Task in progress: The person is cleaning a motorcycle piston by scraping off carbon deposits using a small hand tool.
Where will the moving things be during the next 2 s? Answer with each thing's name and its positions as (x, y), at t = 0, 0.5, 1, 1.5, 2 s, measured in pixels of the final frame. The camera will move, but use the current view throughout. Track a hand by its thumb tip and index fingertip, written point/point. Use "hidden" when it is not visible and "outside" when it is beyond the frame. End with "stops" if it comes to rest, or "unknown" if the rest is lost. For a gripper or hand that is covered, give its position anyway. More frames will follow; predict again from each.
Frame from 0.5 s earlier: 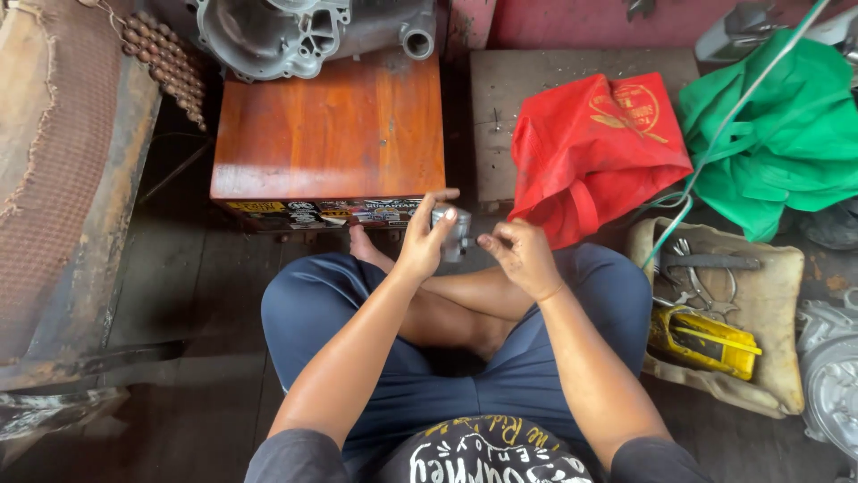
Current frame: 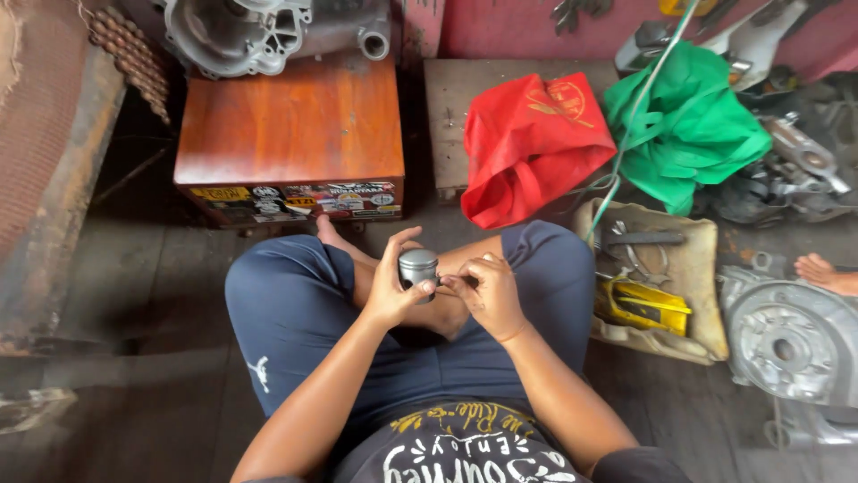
silver motorcycle piston: (418, 272) (412, 339) (468, 299) (438, 182) (439, 185)
small dark scraping tool: (453, 280) (463, 363) (501, 315) (479, 240) (463, 185)
left hand: (438, 289)/(420, 230) (441, 367)/(414, 289) (477, 295)/(482, 255) (443, 171)/(443, 143) (438, 171)/(439, 150)
right hand: (440, 278)/(460, 286) (449, 373)/(462, 366) (501, 320)/(511, 319) (460, 200)/(476, 209) (467, 187)/(481, 192)

